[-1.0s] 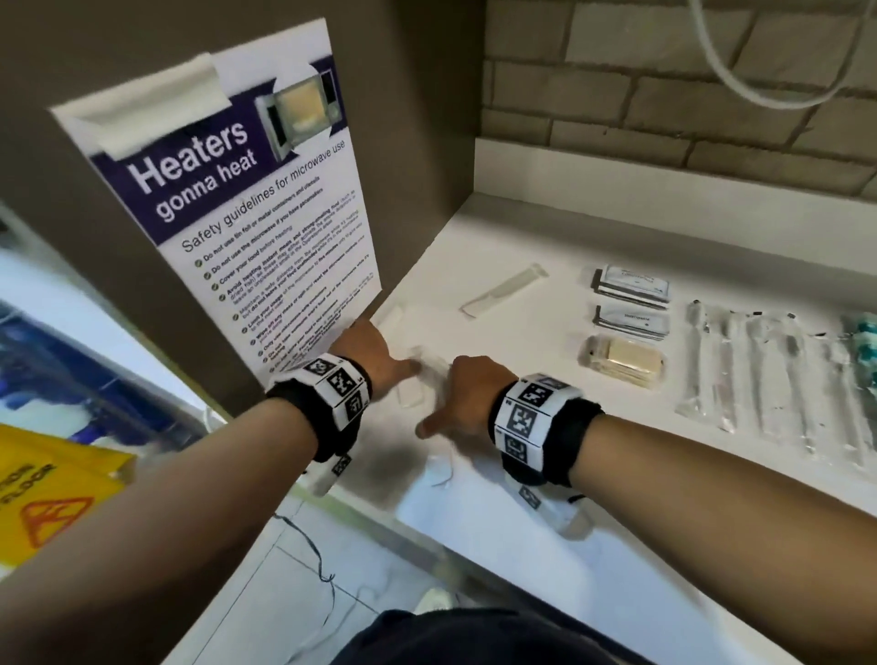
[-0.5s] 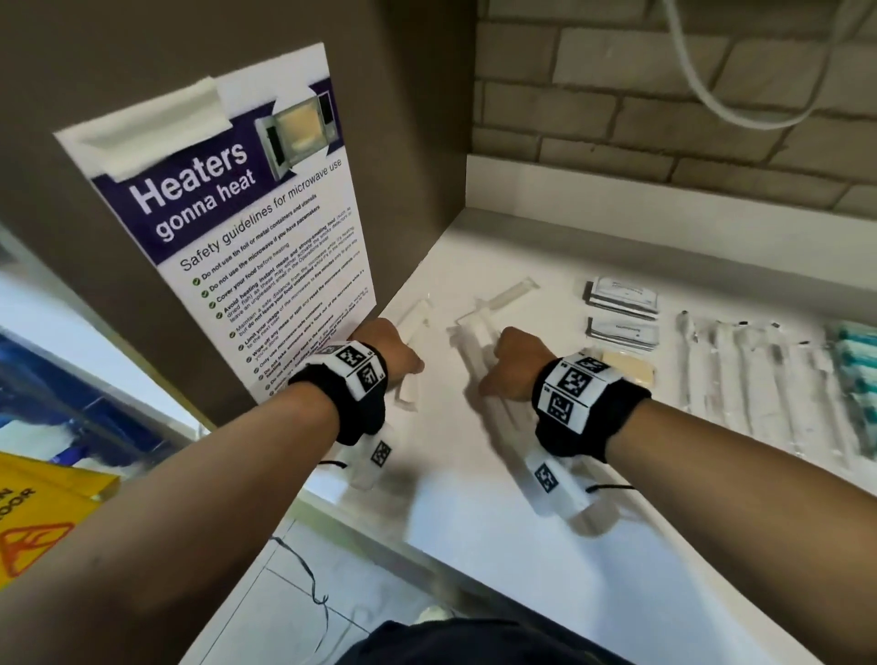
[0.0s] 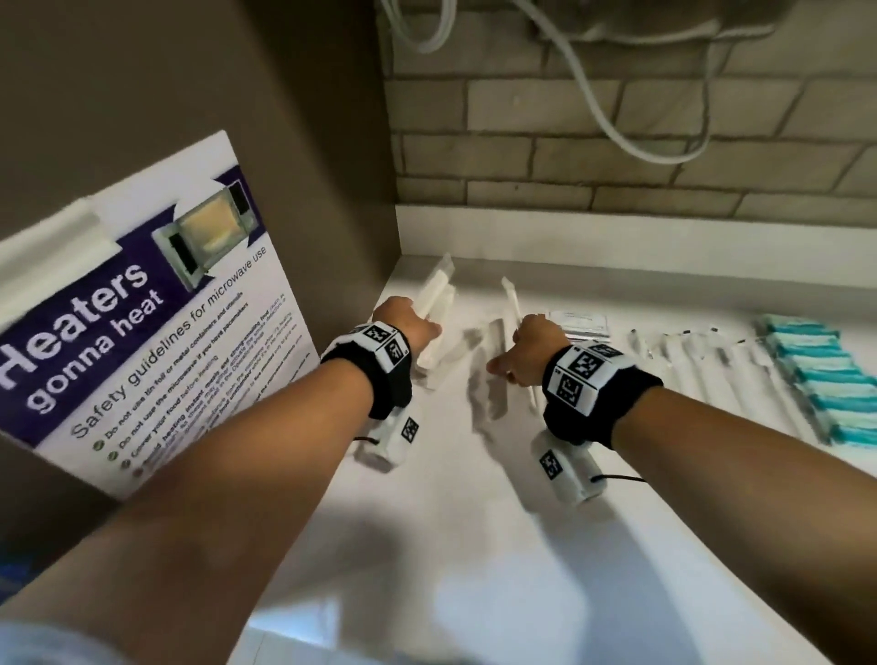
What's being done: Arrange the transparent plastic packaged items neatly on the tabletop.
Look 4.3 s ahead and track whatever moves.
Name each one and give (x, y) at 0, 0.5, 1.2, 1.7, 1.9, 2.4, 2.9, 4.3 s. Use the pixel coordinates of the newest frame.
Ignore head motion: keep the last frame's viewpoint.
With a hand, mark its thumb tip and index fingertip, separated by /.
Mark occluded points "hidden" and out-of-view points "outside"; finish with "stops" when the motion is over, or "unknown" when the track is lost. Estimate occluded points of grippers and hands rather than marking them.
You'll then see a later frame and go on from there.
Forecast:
clear-wrapped white comb: (430, 292) (436, 292) (420, 329) (401, 324) (396, 327) (401, 323) (396, 341) (396, 341)
clear-wrapped white comb: (436, 324) (436, 312) (439, 339) (422, 338) stops
clear-wrapped white comb: (497, 363) (493, 356) (474, 359) (473, 370) (473, 370) (473, 366) (476, 361) (484, 365)
clear-wrapped white comb: (514, 308) (508, 305) (490, 328) (502, 340) (501, 362) (495, 351) (500, 366) (523, 367)
left hand: (443, 328)/(427, 325) (442, 337)/(426, 326) (455, 364)/(427, 361) (394, 329)/(389, 336) (390, 350)/(386, 351) (415, 349)/(407, 339) (475, 429)/(475, 410) (487, 443)/(491, 404)
right hand: (487, 368)/(514, 355) (482, 360)/(505, 351) (471, 375)/(485, 367) (507, 348)/(522, 335) (513, 359)/(511, 353) (485, 378)/(487, 377) (476, 442)/(498, 401) (483, 448)/(514, 426)

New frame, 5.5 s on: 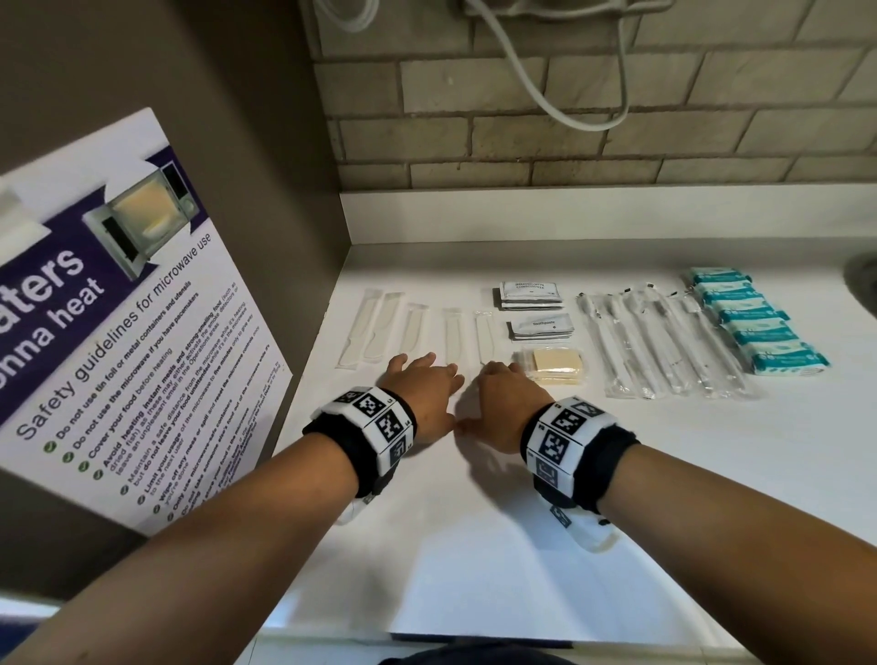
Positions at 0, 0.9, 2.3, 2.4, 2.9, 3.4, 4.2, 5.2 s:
left hand: (459, 415)/(464, 373) (374, 384)/(394, 374) (393, 389)/(394, 365) (393, 389)/(395, 365) (358, 357)/(363, 348) (350, 378)/(359, 366) (354, 377)/(363, 367) (403, 376)/(404, 348)
right hand: (455, 420)/(478, 402) (405, 390)/(411, 390) (441, 395)/(430, 372) (442, 395)/(431, 372) (405, 377)/(395, 369) (401, 380)/(398, 374) (400, 377)/(403, 365) (424, 370)/(427, 365)

